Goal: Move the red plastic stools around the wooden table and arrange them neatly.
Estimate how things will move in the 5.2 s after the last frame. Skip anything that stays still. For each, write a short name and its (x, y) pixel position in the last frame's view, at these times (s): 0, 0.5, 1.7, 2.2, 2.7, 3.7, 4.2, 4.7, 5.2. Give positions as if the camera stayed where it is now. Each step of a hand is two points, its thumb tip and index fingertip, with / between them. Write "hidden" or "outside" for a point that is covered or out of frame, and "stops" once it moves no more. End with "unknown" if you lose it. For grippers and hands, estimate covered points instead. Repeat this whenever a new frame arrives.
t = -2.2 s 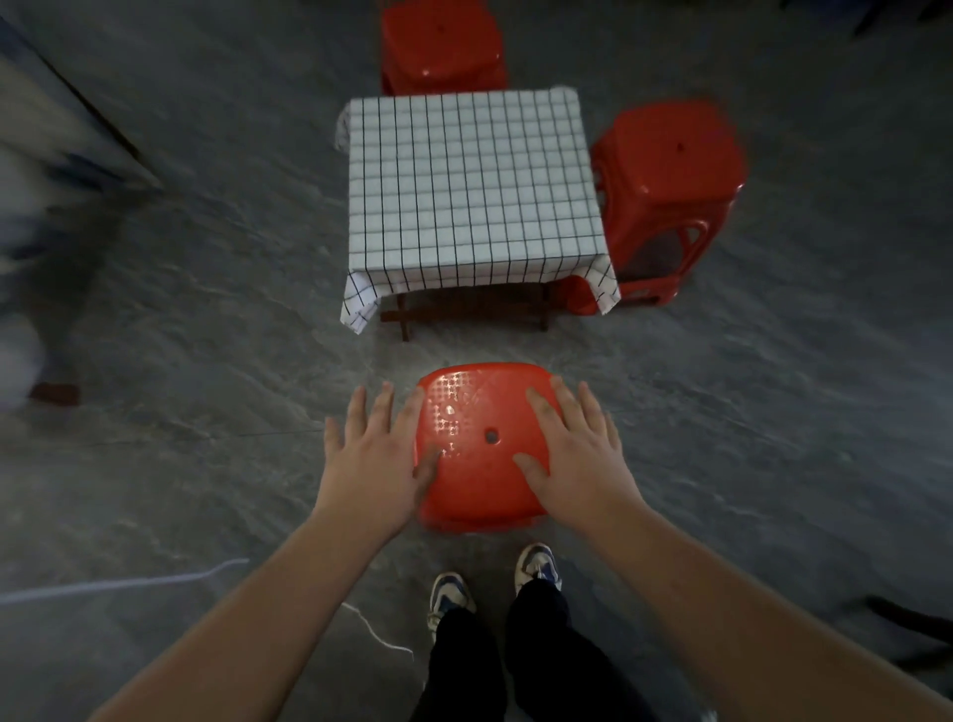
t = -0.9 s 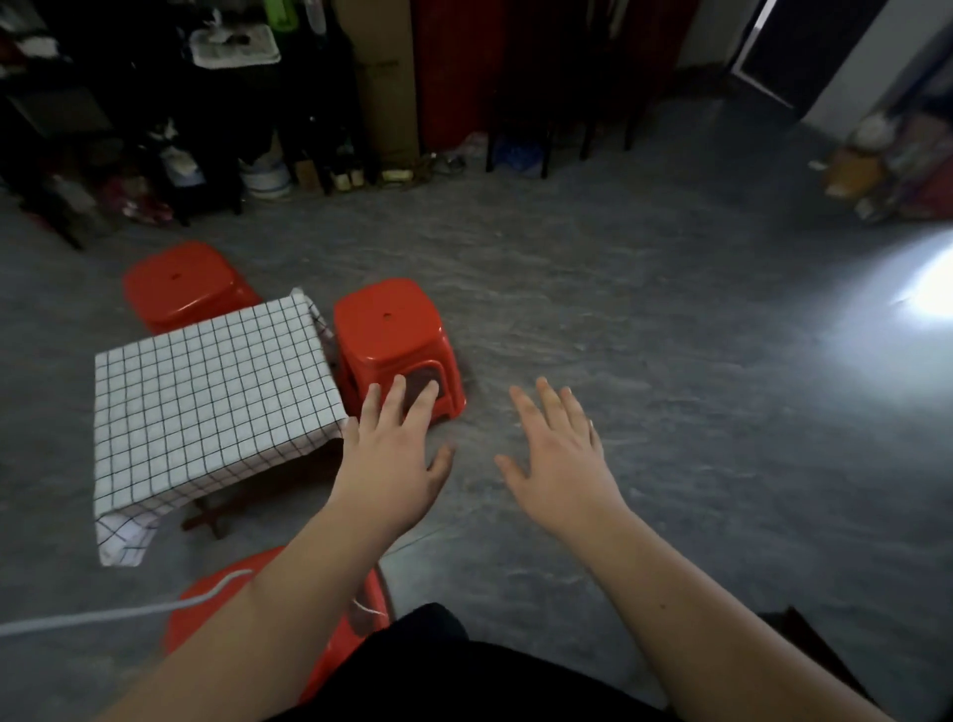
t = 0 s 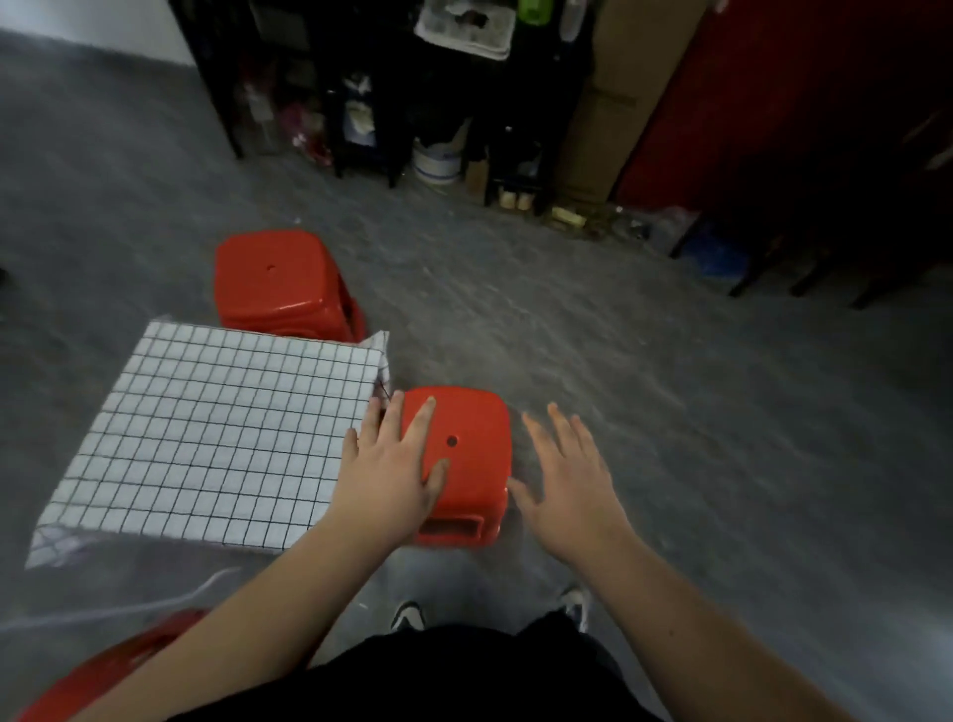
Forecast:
red plastic stool: (454, 459) (454, 459) (444, 450) (449, 450) (483, 458) (495, 463) (495, 461) (489, 466) (489, 466)
left hand: (446, 456)/(427, 393) (477, 376)/(425, 353) (471, 444)/(427, 457) (476, 448)/(429, 461) (512, 458)/(467, 470) (523, 464)/(479, 478) (523, 462)/(479, 475) (517, 468)/(479, 481) (586, 448)/(545, 467)
right hand: (510, 475)/(531, 407) (518, 356)/(489, 312) (472, 430)/(436, 405) (477, 431)/(438, 406) (513, 440)/(477, 416) (525, 448)/(489, 424) (526, 446)/(490, 422) (521, 439)/(488, 418) (583, 419)/(539, 399)

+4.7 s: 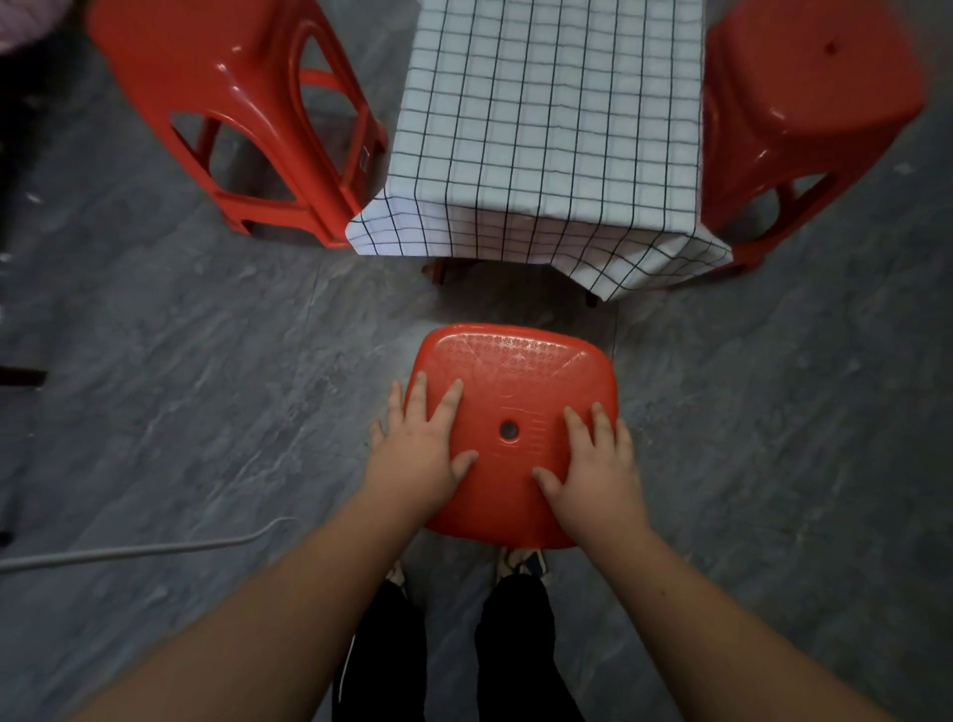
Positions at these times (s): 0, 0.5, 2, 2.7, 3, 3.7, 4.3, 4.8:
red plastic stool: (804, 112) (804, 112) (804, 112) (804, 112) (804, 112) (804, 112) (793, 96) (883, 117)
left hand: (476, 447)/(456, 372) (457, 578)/(403, 439) unknown
right hand: (534, 464)/(574, 403) (550, 591)/(602, 457) unknown

